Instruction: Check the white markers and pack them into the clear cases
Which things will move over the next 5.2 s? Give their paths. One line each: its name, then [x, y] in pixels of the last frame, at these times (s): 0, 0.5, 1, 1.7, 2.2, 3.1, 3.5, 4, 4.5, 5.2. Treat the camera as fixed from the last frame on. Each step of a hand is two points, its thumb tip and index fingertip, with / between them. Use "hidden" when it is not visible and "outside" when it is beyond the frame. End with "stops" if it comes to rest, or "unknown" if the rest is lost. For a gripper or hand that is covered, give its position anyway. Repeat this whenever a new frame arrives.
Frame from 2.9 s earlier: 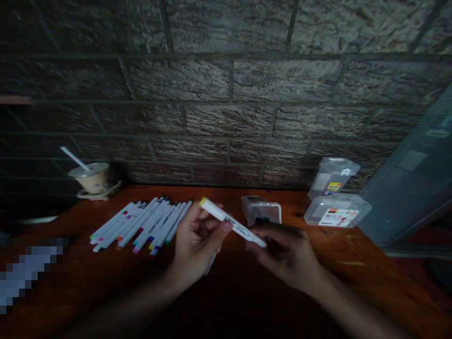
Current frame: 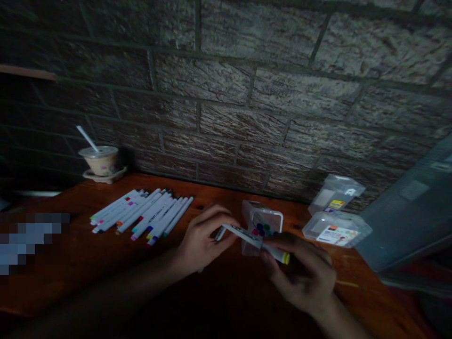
white marker with yellow end: [256, 242] [310, 242] [325, 242] [273, 223] [271, 227] stops
left hand: [236, 230]/[239, 227] [238, 234]/[242, 219] [234, 228]/[240, 217] [233, 230]/[242, 221] [234, 230]/[242, 221] [233, 229]/[240, 221] [233, 228]/[239, 226] [218, 209]/[223, 208] [196, 201]/[198, 198] [165, 206]/[155, 215]
right hand: [267, 251]/[263, 245] [333, 247]/[334, 239] [336, 252]/[339, 248] [277, 233]/[269, 224] [274, 234]/[267, 227] [280, 235]/[271, 229] [297, 222]/[309, 246] [211, 265]/[218, 278] [219, 263]/[226, 284] [219, 263]/[224, 282]

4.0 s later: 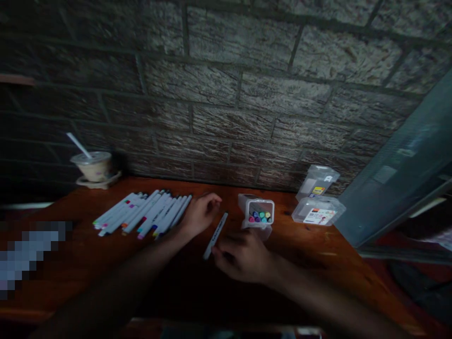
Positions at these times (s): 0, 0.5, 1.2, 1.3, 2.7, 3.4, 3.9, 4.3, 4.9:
white marker with dark blue end: hidden hidden hidden hidden [257, 206] [248, 218] [254, 228] stops
left hand: [217, 205]/[222, 204] [196, 200]/[197, 197] [168, 206]/[158, 215] [155, 207]/[149, 213] [245, 208]/[248, 207] [235, 215]/[234, 215] [233, 225]/[241, 228] [243, 223]/[241, 231] [243, 234]/[245, 226]
right hand: [217, 252]/[223, 262] [223, 250]/[231, 266] [223, 250]/[229, 265] [222, 250]/[227, 265] [276, 209]/[272, 199] [263, 219]/[261, 215] [266, 227]/[266, 226] [264, 228]/[266, 226] [270, 223]/[271, 222]

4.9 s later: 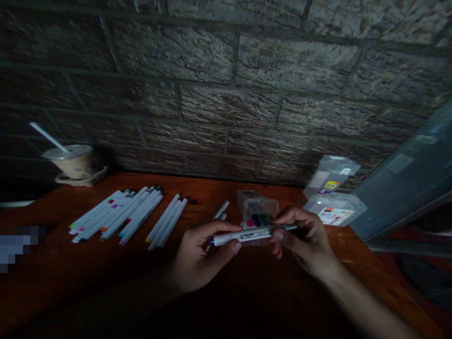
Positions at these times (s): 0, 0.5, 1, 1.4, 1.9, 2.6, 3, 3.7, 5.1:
left hand: [239, 244]/[242, 233] [226, 228]/[240, 233] [235, 241]/[238, 235] [234, 237]/[238, 233] [230, 232]/[240, 228] [235, 232]/[236, 233] [235, 239]/[240, 234] [235, 232]/[238, 235] [234, 230]/[247, 224]
right hand: [273, 233]/[274, 229] [269, 235]/[270, 231] [268, 240]/[270, 232] [267, 235]/[270, 234] [268, 235]/[269, 232] [265, 238]/[268, 233] [269, 234]/[272, 231] [268, 238]/[271, 233] [275, 224]/[278, 223]

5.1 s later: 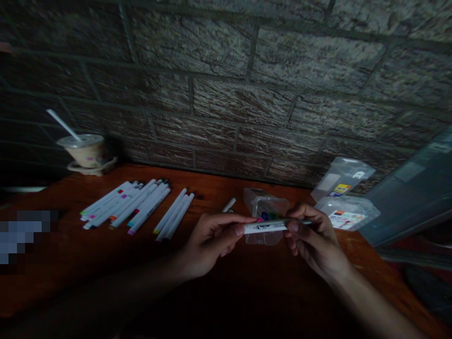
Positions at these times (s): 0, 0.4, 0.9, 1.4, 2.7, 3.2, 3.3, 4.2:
left hand: [247, 226]/[258, 221] [239, 223]/[256, 216] [237, 220]/[254, 211] [237, 221]/[254, 211] [248, 228]/[247, 228] [243, 225]/[241, 226] [245, 225]/[244, 228] [245, 228]/[246, 228]
right hand: [288, 223]/[291, 222] [292, 221]/[294, 222] [293, 218]/[297, 218] [293, 217]/[297, 217] [282, 233]/[280, 221] stops

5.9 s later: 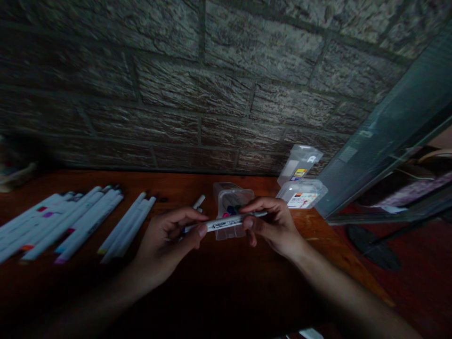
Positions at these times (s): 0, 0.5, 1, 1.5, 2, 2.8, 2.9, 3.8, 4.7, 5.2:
white marker with dark blue end: [226, 222] [225, 222] [225, 222] [225, 222] [224, 222] [228, 221] [229, 221] [233, 217] [236, 216] [228, 218]
left hand: [208, 225]/[210, 226] [207, 223]/[208, 226] [209, 226]/[209, 225] [210, 230]/[210, 225] [207, 224]/[207, 226] [209, 232]/[210, 223] [211, 234]/[210, 225] [203, 225]/[216, 215] [208, 221]/[218, 210] [212, 223]/[211, 219]
right hand: [243, 223]/[241, 213] [242, 223]/[240, 215] [242, 223]/[241, 214] [244, 222]/[241, 213] [242, 223]/[241, 214] [245, 221]/[241, 212] [246, 221]/[241, 213] [251, 212]/[249, 206] [249, 208]/[252, 213] [244, 218]/[248, 218]

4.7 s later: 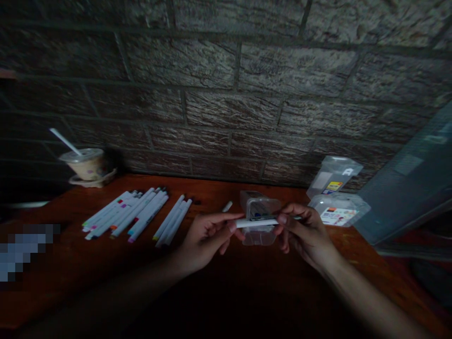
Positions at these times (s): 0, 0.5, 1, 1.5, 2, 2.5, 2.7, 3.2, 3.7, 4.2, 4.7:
white marker with dark blue end: [264, 222] [256, 224] [256, 226] [254, 226] [257, 223] [260, 221] [260, 220] [261, 219] [260, 220] [255, 225] [258, 223]
left hand: [239, 224]/[246, 215] [241, 227]/[240, 223] [241, 228]/[240, 225] [240, 225]/[238, 226] [239, 225]/[242, 221] [233, 223]/[242, 214] [230, 221]/[242, 212] [227, 220]/[241, 211] [236, 222]/[243, 214] [241, 229]/[241, 224] [240, 228]/[245, 222]
right hand: [277, 217]/[279, 222] [271, 225]/[275, 226] [272, 228]/[271, 224] [266, 230]/[266, 223] [272, 225]/[271, 219] [275, 219]/[274, 214] [276, 217]/[275, 213] [276, 217]/[275, 214] [274, 219]/[277, 221] [271, 226]/[273, 225] [272, 221]/[276, 224]

